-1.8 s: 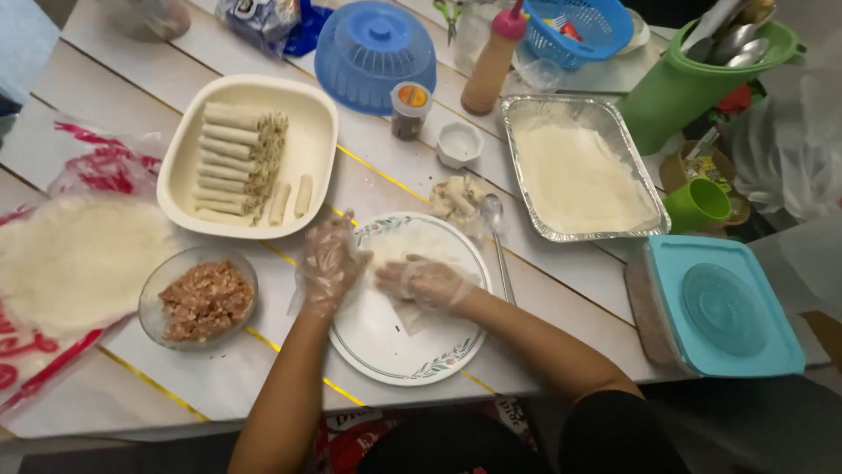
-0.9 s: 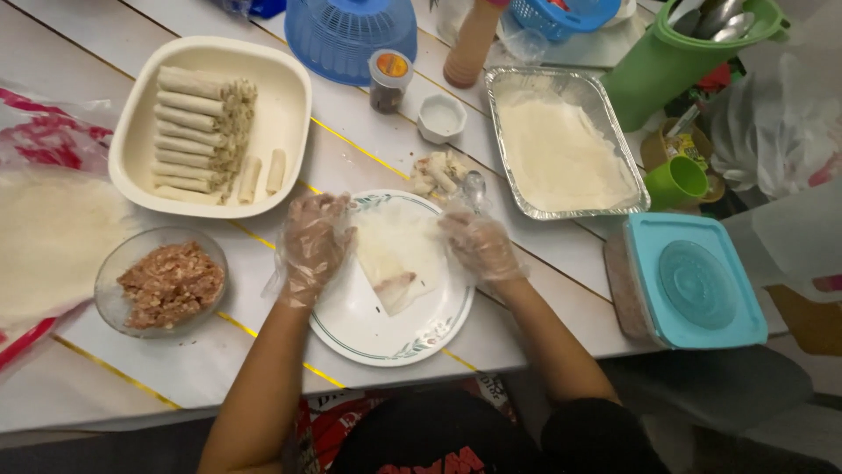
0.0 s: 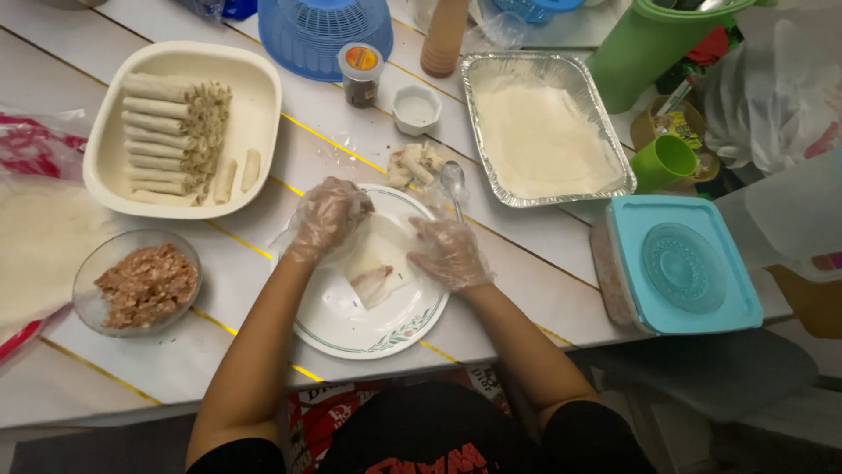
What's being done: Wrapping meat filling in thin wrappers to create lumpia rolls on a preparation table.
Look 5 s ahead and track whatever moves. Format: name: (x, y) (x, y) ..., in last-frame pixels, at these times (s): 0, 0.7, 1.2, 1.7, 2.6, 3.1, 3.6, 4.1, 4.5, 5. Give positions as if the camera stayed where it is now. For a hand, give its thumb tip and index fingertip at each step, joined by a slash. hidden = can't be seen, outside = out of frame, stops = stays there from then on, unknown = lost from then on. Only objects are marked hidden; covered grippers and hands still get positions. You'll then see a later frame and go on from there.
lumpia wrapper with meat filling: (378, 258) (358, 250) (364, 261) (359, 253) (368, 265) (358, 255) (359, 250) (354, 254) (361, 250) (359, 243)
left hand: (371, 215)/(367, 209) (340, 205)/(337, 198) (338, 231)/(356, 220) (332, 280)/(341, 253) (346, 286)/(342, 255) (340, 282)/(339, 260) (346, 278)/(345, 248) (340, 273)/(344, 261) (339, 279)/(344, 268) (355, 296)/(362, 287)
right hand: (401, 256)/(407, 216) (362, 271)/(360, 254) (384, 275)/(371, 264) (415, 138)/(415, 133) (365, 237)/(340, 225) (411, 137)/(406, 121) (391, 217)/(364, 206) (407, 188)/(376, 177) (407, 255)/(379, 242) (407, 272)/(377, 266)

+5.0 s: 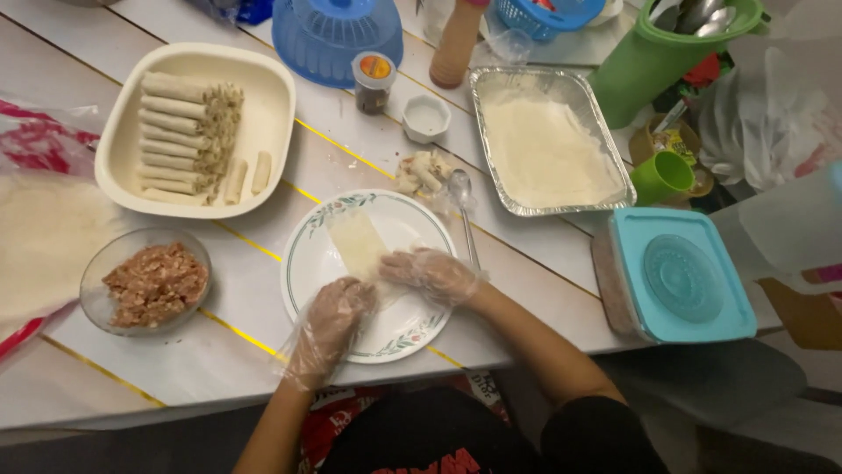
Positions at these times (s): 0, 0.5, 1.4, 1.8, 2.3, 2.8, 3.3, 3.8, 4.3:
left hand: (360, 306)/(366, 297) (363, 305)/(365, 304) (364, 297)/(364, 291) (363, 304)/(366, 305) (373, 297)/(367, 277) (370, 280)/(364, 280) (378, 268)/(367, 275) (368, 272)/(363, 262) (373, 285)/(383, 272)
right hand: (412, 282)/(382, 276) (414, 60)/(434, 17) (398, 307)/(375, 286) (402, 292)/(382, 285) (398, 270)/(386, 258) (388, 279)/(382, 266) (382, 266)/(387, 263) (377, 252)/(388, 259) (385, 231)/(392, 230)

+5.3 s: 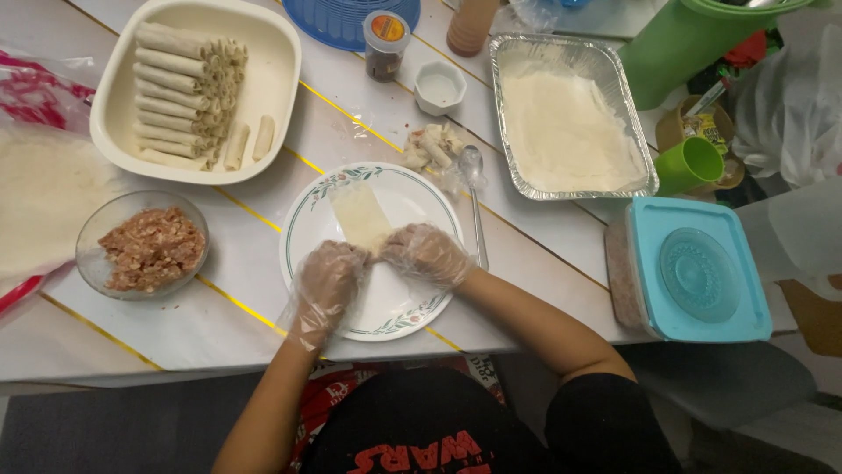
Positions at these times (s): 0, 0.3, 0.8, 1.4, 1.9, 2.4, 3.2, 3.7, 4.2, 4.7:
lumpia wrapper with meat filling: (363, 224) (361, 223) (359, 220) (358, 217) (359, 218) (359, 216) (357, 209) (358, 209) (351, 209) (356, 215)
left hand: (370, 267)/(362, 270) (370, 259)/(361, 264) (360, 247)/(354, 258) (364, 246)/(359, 248) (352, 242)/(350, 249) (351, 238)/(346, 244) (350, 226)/(341, 237) (351, 220)/(334, 231) (342, 218)/(340, 230) (348, 225)/(343, 236)
right hand: (389, 260)/(388, 252) (376, 246)/(378, 239) (377, 246)/(373, 242) (373, 240)/(372, 235) (374, 235)/(373, 230) (367, 233)/(368, 227) (365, 232)/(369, 228) (368, 229)/(373, 222) (367, 222)/(372, 216) (381, 222)/(384, 220)

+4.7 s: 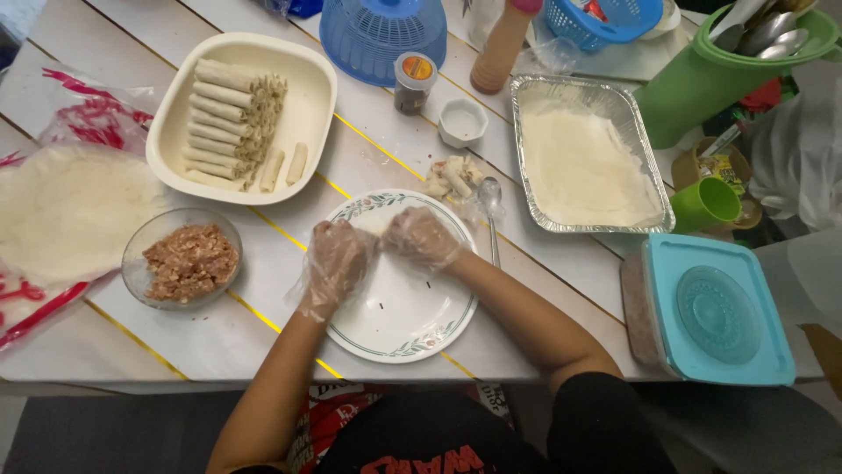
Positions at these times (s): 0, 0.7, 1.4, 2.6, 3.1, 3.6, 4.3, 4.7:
lumpia wrapper with meat filling: (376, 236) (383, 248) (386, 250) (390, 250) (387, 247) (380, 248) stops
left hand: (369, 245)/(364, 255) (370, 253)/(362, 260) (380, 256)/(374, 253) (382, 255)/(380, 253) (381, 252)/(378, 255) (376, 250)/(369, 258) (369, 250)/(368, 256) (357, 250)/(353, 253)
right hand: (399, 243)/(402, 242) (386, 249)/(384, 245) (413, 261)/(415, 254) (402, 251)/(403, 249) (396, 240)/(394, 237) (389, 249)/(386, 244) (415, 207)/(430, 209) (417, 212)/(434, 213)

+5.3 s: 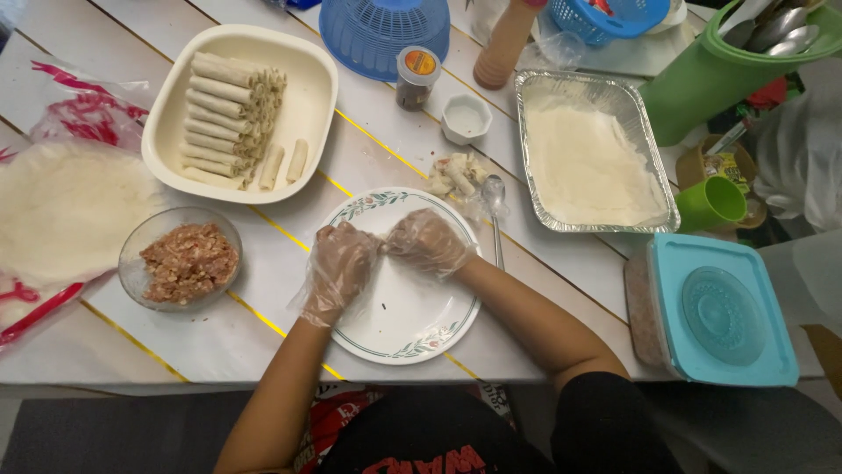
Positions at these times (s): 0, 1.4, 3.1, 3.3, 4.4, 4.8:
lumpia wrapper with meat filling: (383, 244) (397, 242) (631, 58) (438, 235) (287, 158) (283, 165)
left hand: (379, 252)/(377, 260) (396, 250)/(389, 241) (376, 245)/(348, 204) (407, 278)/(389, 223) (384, 280)/(392, 262) (380, 275)/(390, 253)
right hand: (375, 239)/(376, 235) (408, 244)/(402, 236) (679, 99)/(633, 83) (467, 240)/(450, 225) (294, 134)/(272, 135) (294, 133)/(271, 134)

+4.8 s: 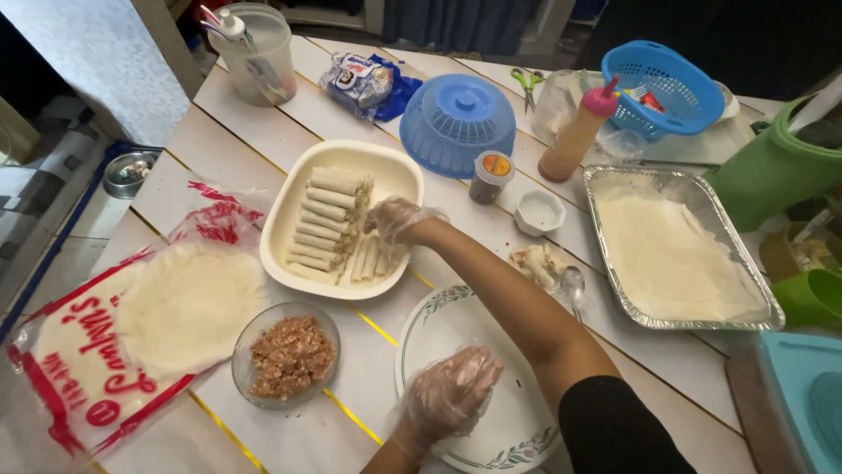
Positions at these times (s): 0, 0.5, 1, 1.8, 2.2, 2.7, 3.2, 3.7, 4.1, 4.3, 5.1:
small clear spice jar: (488, 183) (488, 183) (488, 183) (488, 183) (485, 203) (474, 274) (461, 364) (436, 345) (458, 351) (447, 350) (450, 347)
jar lid with orange label: (495, 165) (495, 165) (495, 165) (495, 165) hidden hidden hidden (615, 322) (648, 373) stops
left hand: (486, 386)/(498, 364) (478, 376)/(493, 357) (471, 353)/(483, 348) (428, 335)/(430, 323) (434, 324)/(437, 303) (491, 349)/(449, 298) (480, 422)/(482, 354) (485, 382)/(439, 317) (496, 384)/(465, 331) (477, 374)/(464, 332) (469, 361)/(468, 328)
right hand: (392, 238)/(370, 238) (442, 264)/(441, 266) (700, 314)/(688, 310) (516, 211)/(517, 178) (486, 199)/(484, 187) (443, 335)/(454, 300) (547, 399)/(508, 334) (615, 360)/(614, 306) (519, 376)/(503, 367) (474, 375)/(454, 363) (451, 347)/(452, 339)

